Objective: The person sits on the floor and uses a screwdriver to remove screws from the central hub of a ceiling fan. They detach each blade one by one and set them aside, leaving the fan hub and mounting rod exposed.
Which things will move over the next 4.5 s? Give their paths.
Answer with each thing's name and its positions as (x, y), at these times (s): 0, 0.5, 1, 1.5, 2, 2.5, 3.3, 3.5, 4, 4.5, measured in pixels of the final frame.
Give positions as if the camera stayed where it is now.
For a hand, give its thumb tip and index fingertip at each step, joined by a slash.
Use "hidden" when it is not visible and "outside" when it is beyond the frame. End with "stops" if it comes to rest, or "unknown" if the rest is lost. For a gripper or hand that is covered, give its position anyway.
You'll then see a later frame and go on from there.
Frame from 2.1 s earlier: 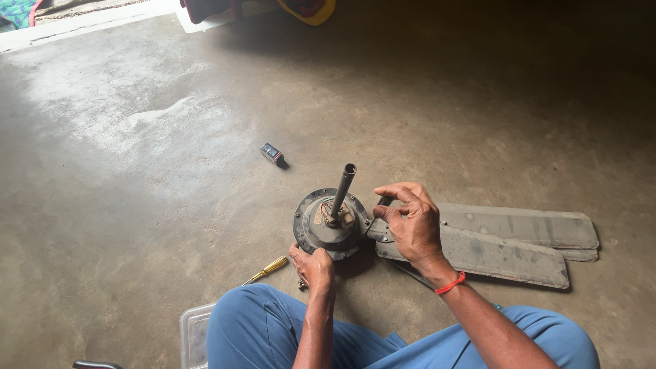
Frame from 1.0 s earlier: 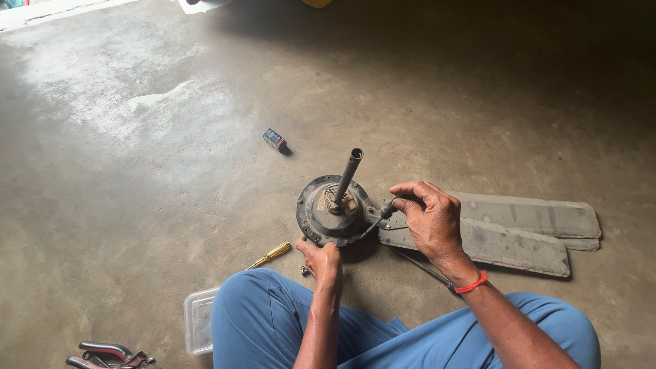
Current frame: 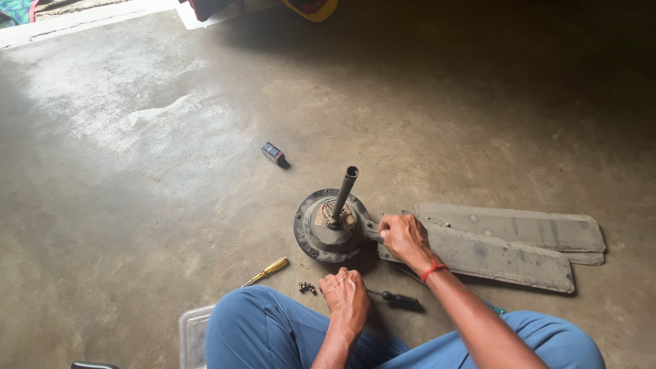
gray fan blade with dark smudge: (480, 255) (479, 256) (480, 255) (478, 262) (484, 260) (490, 259) (491, 261) stops
left hand: (356, 290)/(354, 284) (382, 272)/(375, 259) (393, 257)/(395, 257) (392, 256)/(393, 258) (393, 258)/(394, 259) (393, 260)/(390, 253) (395, 260)/(395, 256) stops
right hand: (385, 232)/(382, 232) (367, 224)/(374, 223) (373, 223)/(371, 223) (372, 225)/(369, 223) (376, 229)/(368, 225) (377, 226)/(370, 221) (375, 232)/(371, 224) (380, 234)/(371, 227) stops

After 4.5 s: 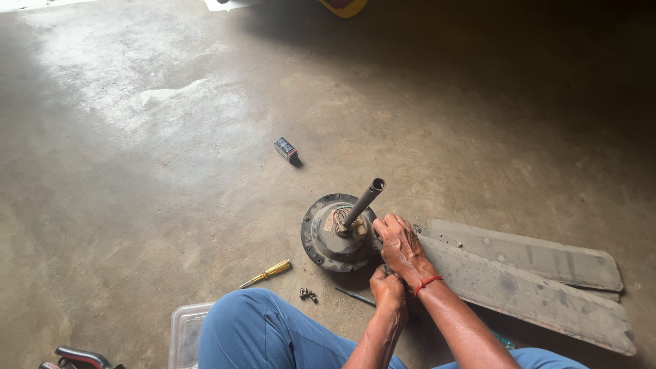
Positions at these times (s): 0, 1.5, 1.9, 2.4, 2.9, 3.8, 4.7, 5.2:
left hand: (399, 268)/(401, 266) (399, 273)/(395, 262) (402, 266)/(404, 258) (397, 270)/(396, 259) (396, 261)/(400, 265) (386, 260)/(396, 259) (398, 263)/(398, 262) (393, 261)/(401, 260)
right hand: (390, 238)/(381, 232) (339, 296)/(334, 288) (329, 285)/(326, 289) (322, 288)/(324, 292) (375, 247)/(384, 242) (378, 250)/(375, 241) (383, 240)/(377, 235) (385, 246)/(377, 244)

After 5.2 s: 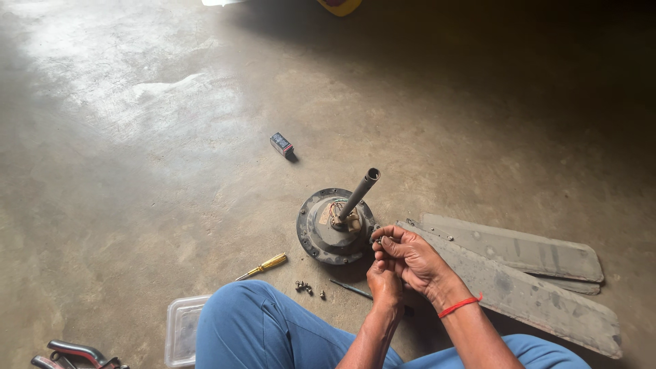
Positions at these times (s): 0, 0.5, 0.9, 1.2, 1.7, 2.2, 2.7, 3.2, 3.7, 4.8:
gray fan blade with dark smudge: (501, 285) (517, 295) (511, 305) (510, 304) (495, 299) (502, 292) (524, 245) (509, 232) (511, 239) (503, 241)
small metal screw: (380, 240) hidden hidden hidden hidden (330, 297) stops
left hand: (391, 255)/(398, 254) (402, 272)/(398, 262) (403, 279)/(405, 268) (402, 279)/(406, 272) (399, 277)/(402, 272) (408, 272)/(415, 271) (439, 250)/(439, 239) (438, 246)/(432, 235) (434, 246)/(433, 236) (412, 221)/(403, 218)
right hand: (384, 239)/(376, 238) (346, 288)/(344, 285) (337, 290)/(333, 287) (335, 289)/(334, 290) (332, 291)/(330, 290) (388, 273)/(389, 269) (467, 227)/(470, 216) (470, 244)/(464, 244) (474, 252)/(471, 256) (456, 252)/(453, 256)

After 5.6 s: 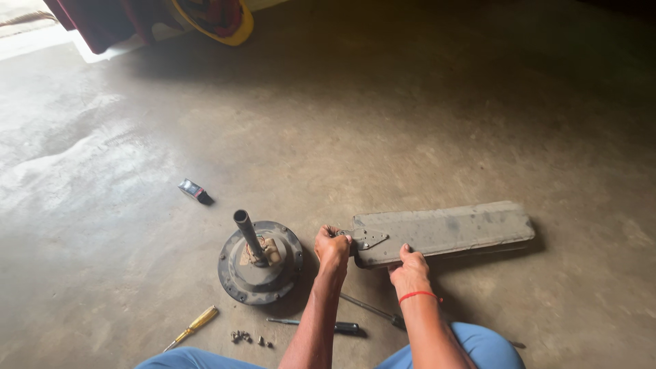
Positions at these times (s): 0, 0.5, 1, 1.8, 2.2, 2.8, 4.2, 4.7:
ceiling fan hub with mounting rod: (260, 262) (260, 262) (260, 262) (260, 262) (260, 262) (260, 262) (259, 255) (256, 250)
gray fan blade with dark smudge: (441, 231) (421, 165) (417, 165) (404, 155) (398, 155) (398, 155) (398, 155) (400, 150)
gray fan blade with dark stripes: (446, 251) (426, 175) (422, 179) (407, 169) (396, 156) stops
gray fan blade: (456, 253) (433, 178) (429, 179) (426, 169) (436, 172) stops
left hand: (346, 237)/(339, 234) (352, 204)/(332, 194) (360, 211)/(347, 193) (352, 183)/(334, 161) (344, 188)/(340, 163) (283, 250)/(284, 235) (263, 244)/(257, 225) (264, 235)/(255, 214)
right hand: (404, 242)/(408, 241) (402, 178)/(404, 180) (388, 177)/(394, 184) (366, 167)/(368, 172) (364, 181)/(365, 185) (340, 233)/(342, 239) (315, 214)/(313, 213) (315, 161)/(307, 141)

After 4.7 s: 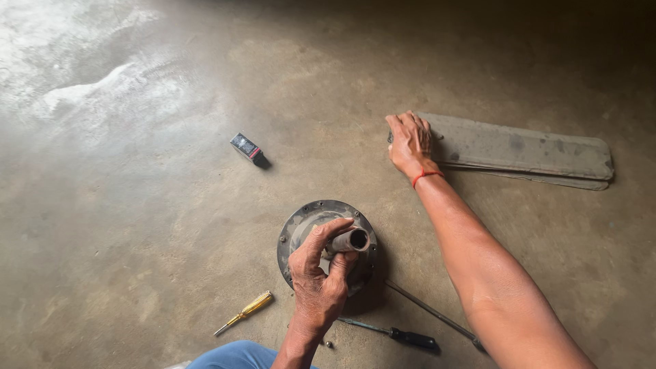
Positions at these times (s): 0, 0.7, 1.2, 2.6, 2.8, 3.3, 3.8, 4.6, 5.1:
ceiling fan hub with mounting rod: (327, 249) (327, 255) (328, 256) (333, 240) (335, 241) (329, 251) (336, 274) (332, 260) (333, 264)
gray fan blade with dark smudge: (507, 148) (513, 179) (523, 187) (535, 158) (535, 158) (528, 183) (535, 203) stops
gray fan blade with dark stripes: (497, 152) (497, 152) (497, 152) (495, 123) (482, 133) stops
left hand: (355, 248)/(349, 221) (352, 250)/(350, 228) (343, 246)/(344, 227) (357, 237)/(359, 217) (350, 239)/(358, 217) (351, 241)/(352, 221) (337, 255)/(328, 219) (286, 275)/(279, 257) (282, 274)/(276, 255)
right hand: (393, 144)/(389, 119) (411, 186)/(397, 162) (403, 181)/(408, 168) (384, 95)/(365, 83) (393, 107)/(371, 90) (407, 172)/(407, 165) (400, 258)/(396, 247) (389, 320)/(391, 314) (397, 333)/(392, 329)

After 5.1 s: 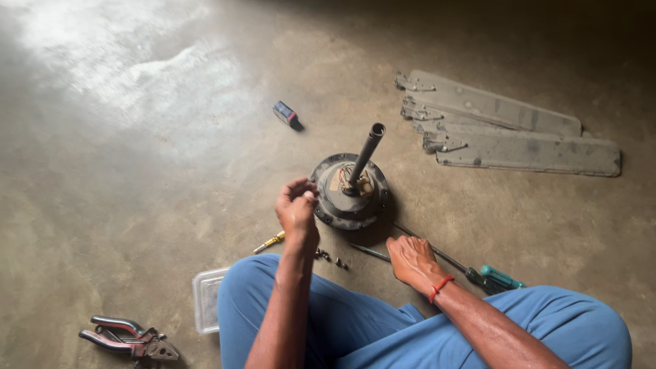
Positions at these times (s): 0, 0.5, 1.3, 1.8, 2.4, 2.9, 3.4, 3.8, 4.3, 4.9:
black-handled screwdriver: (387, 257) (402, 225) (399, 221) (406, 216) (416, 204) (404, 197) (413, 187) (404, 189) (397, 191) (393, 193)
left hand: (309, 191)/(305, 178) (312, 203)/(300, 192) (315, 194)/(309, 187) (292, 177)/(264, 150) (310, 189)/(303, 186) (324, 197)/(296, 186) (335, 203)/(313, 197) (336, 203)/(314, 197) (338, 207)/(299, 186) (338, 206)/(302, 188)
right hand: (401, 254)/(397, 252) (411, 228)/(410, 223) (406, 223)/(404, 217) (415, 217)/(410, 211) (423, 206)/(424, 206) (413, 196)/(416, 198) (417, 180)/(428, 168) (405, 186)/(421, 174) (395, 192)/(410, 178) (391, 194)/(405, 182)

